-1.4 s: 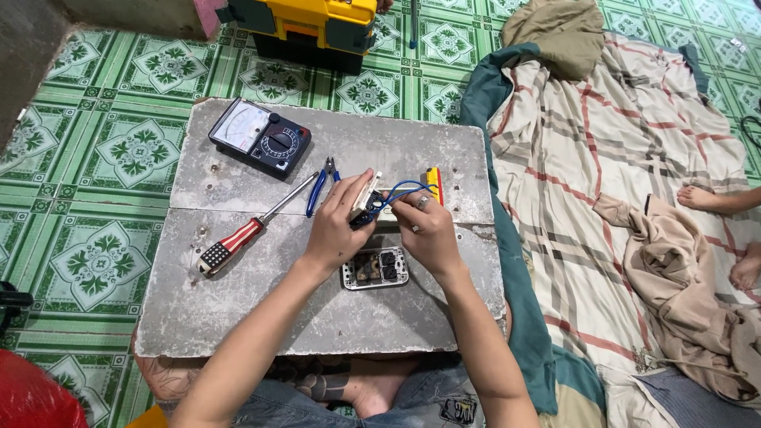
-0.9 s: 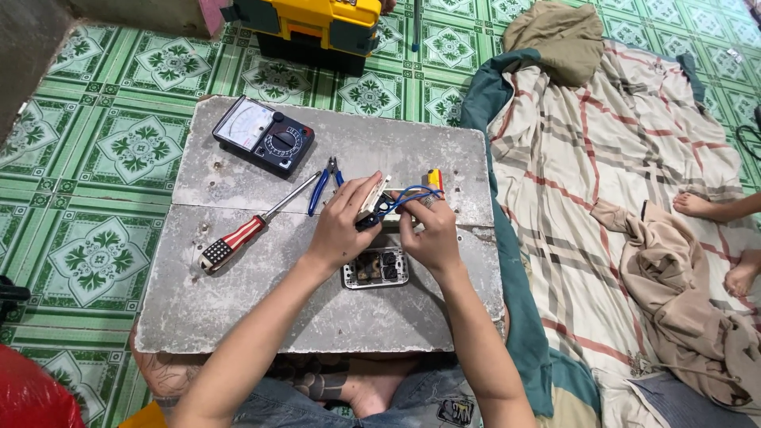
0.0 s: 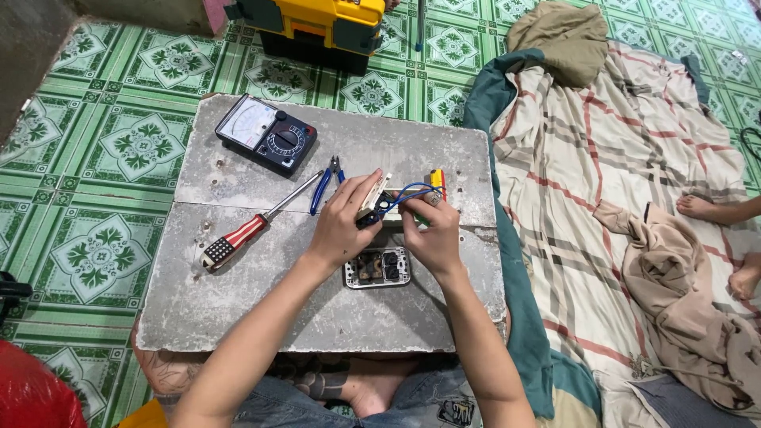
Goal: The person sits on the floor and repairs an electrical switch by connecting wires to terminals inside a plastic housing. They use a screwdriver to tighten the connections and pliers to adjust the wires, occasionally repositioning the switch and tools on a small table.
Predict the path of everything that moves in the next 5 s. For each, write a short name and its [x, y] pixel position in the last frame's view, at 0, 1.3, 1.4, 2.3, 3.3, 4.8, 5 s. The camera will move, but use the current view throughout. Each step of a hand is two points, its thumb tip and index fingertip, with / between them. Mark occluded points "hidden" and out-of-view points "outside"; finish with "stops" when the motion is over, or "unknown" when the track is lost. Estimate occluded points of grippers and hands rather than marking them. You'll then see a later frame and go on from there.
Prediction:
cream switch plate with blue wires: [375, 203] [381, 205] [384, 206] [327, 169] [363, 192] [387, 199] [391, 204]
small green-handled screwdriver: [407, 204] [410, 201] [412, 200] [437, 192] hidden [426, 215] [428, 217]
left hand: [380, 216]/[384, 172] [385, 220]/[393, 176] [386, 223]/[395, 179] [356, 181]/[327, 149] [378, 196]/[365, 162] [393, 236]/[388, 168] [395, 242]/[392, 167]
right hand: [405, 203]/[393, 208] [396, 196]/[397, 191] [395, 197]/[399, 193] [421, 190]/[420, 185] [428, 195]/[409, 173] [385, 221]/[399, 193] [387, 223]/[403, 191]

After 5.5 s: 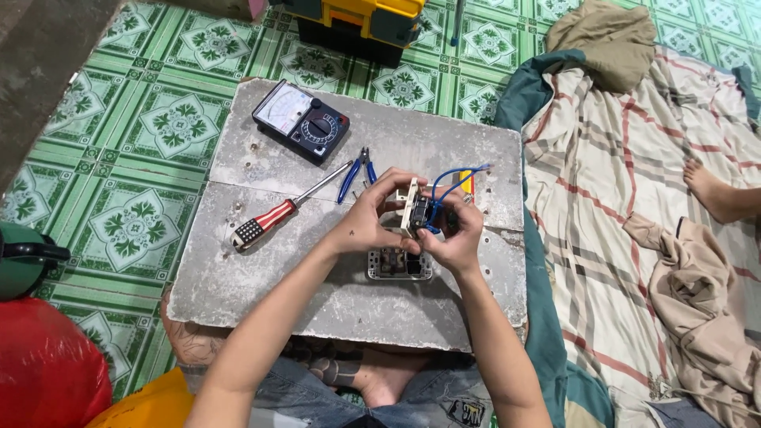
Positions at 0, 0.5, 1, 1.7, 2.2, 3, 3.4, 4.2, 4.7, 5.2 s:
cream switch plate with blue wires: [416, 209] [373, 167] [431, 177] [421, 205] [384, 176] [369, 179] [361, 184] [354, 180] stops
small green-handled screwdriver: [451, 219] [446, 205] [470, 191] [459, 182] [452, 177] [415, 186] [411, 209] [412, 213] stops
left hand: [423, 254]/[429, 178] [386, 179]/[356, 150] [370, 194]/[394, 143] [413, 203]/[414, 180] [369, 189]/[392, 151] [367, 179]/[381, 144] [353, 179]/[375, 149] [353, 181]/[381, 167] [364, 189]/[363, 144] [365, 192]/[365, 141]
right hand: [410, 228]/[423, 195] [411, 208]/[422, 178] [455, 194]/[466, 155] [438, 192]/[441, 162] [443, 187]/[441, 160] [418, 204]/[412, 187] [416, 213]/[401, 202] [406, 215]/[393, 209] [409, 215]/[391, 212] [397, 220]/[396, 207]

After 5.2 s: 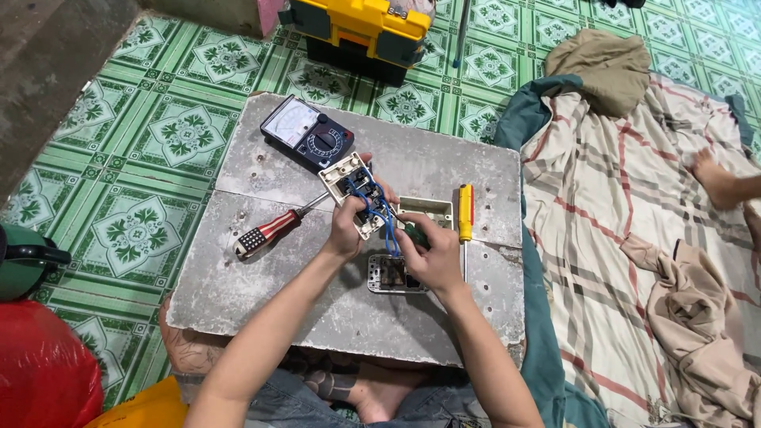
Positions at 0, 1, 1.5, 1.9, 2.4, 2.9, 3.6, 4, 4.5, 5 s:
left hand: [367, 204]/[368, 155] [359, 208]/[364, 152] [366, 211]/[370, 154] [372, 209]/[386, 169] [381, 200]/[387, 166] [383, 203]/[390, 178] [384, 201]/[396, 186] [384, 203]/[378, 160] [384, 203]/[397, 187] [384, 201]/[399, 184]
right hand: [397, 231]/[396, 219] [403, 227]/[394, 220] [399, 229]/[395, 223] [406, 225]/[403, 226] stops

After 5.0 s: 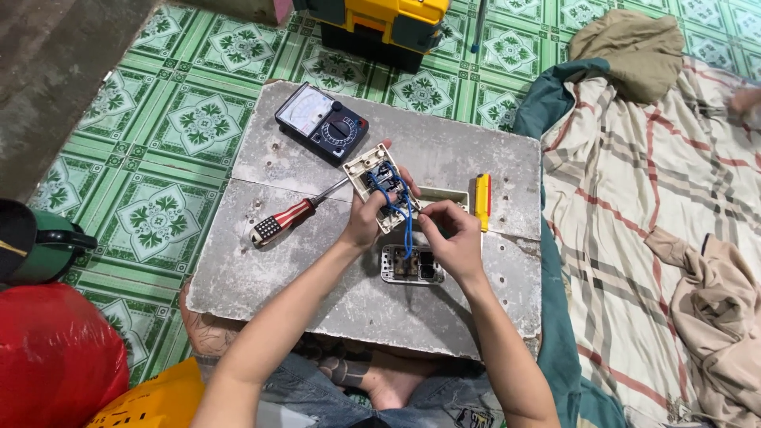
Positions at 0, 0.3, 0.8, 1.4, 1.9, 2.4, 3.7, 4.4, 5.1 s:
cream switch plate with blue wires: [382, 187] [383, 187] [382, 187] [381, 188] [380, 186] [380, 185] [392, 170] stops
left hand: [397, 190]/[413, 173] [395, 192]/[409, 173] [394, 195]/[404, 157] [391, 193]/[409, 173] [394, 196]/[391, 143] [392, 185]/[407, 171] [405, 172]/[401, 157] stops

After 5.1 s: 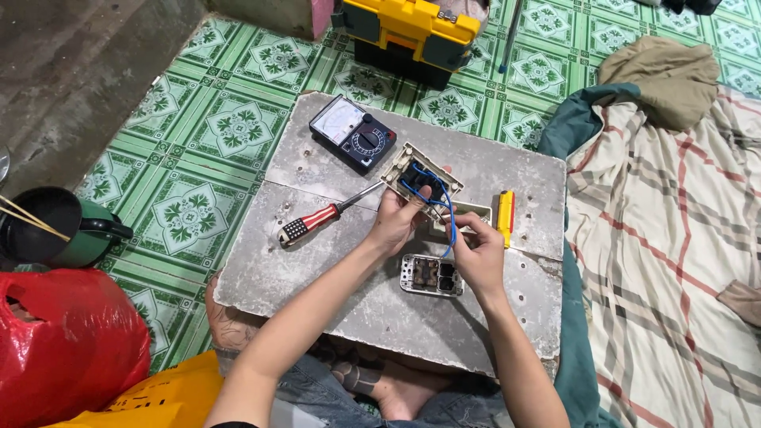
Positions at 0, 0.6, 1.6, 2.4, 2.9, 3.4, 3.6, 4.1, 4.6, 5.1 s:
small green-handled screwdriver: [464, 231] [466, 231] [466, 235] [469, 232] [469, 234] [471, 236] [470, 238] [468, 238] [467, 238] [484, 228]
left hand: [433, 187]/[431, 171] [430, 192]/[430, 183] [434, 195]/[432, 177] [430, 194]/[435, 175] [436, 189]/[432, 169] [429, 193]/[423, 176] [424, 194]/[421, 179] stops
right hand: [447, 224]/[443, 220] [450, 224]/[446, 221] [449, 227]/[447, 222] [457, 228]/[455, 219] [452, 224]/[448, 222] [447, 222]/[449, 219] [448, 223]/[449, 222] [451, 225]/[446, 220] [451, 226]/[444, 217] [463, 226]/[464, 212]

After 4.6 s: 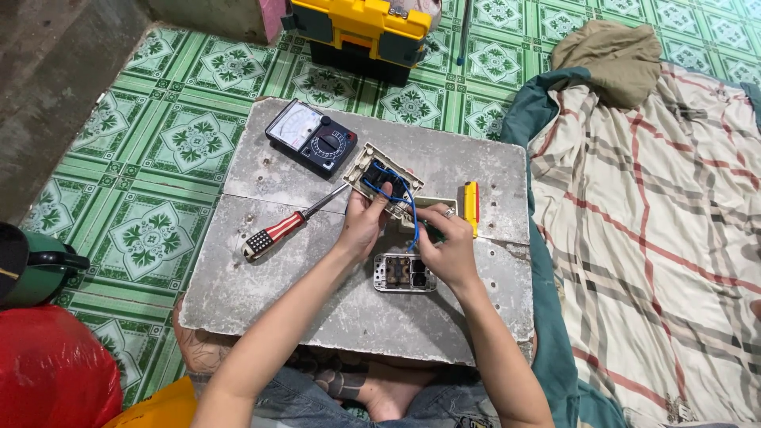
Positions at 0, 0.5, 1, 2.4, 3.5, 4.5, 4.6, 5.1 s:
cream switch plate with blue wires: [383, 182] [382, 180] [413, 198] [404, 184] [421, 198] [411, 212] [409, 213] [409, 219]
small green-handled screwdriver: [433, 232] [449, 220] [453, 220] [459, 223] [461, 225] hidden hidden hidden
left hand: [386, 192]/[381, 176] [385, 191]/[380, 180] [422, 214]/[416, 210] [396, 195]/[365, 142] [409, 211]/[406, 176] [414, 229]/[414, 180] [418, 234]/[418, 187] [408, 219]/[410, 198]
right hand: [417, 222]/[408, 213] [429, 220]/[428, 207] [412, 222]/[435, 187] [431, 226]/[448, 198] [425, 219]/[444, 194] [421, 232]/[429, 194] [416, 234]/[425, 195] [412, 238]/[422, 198]

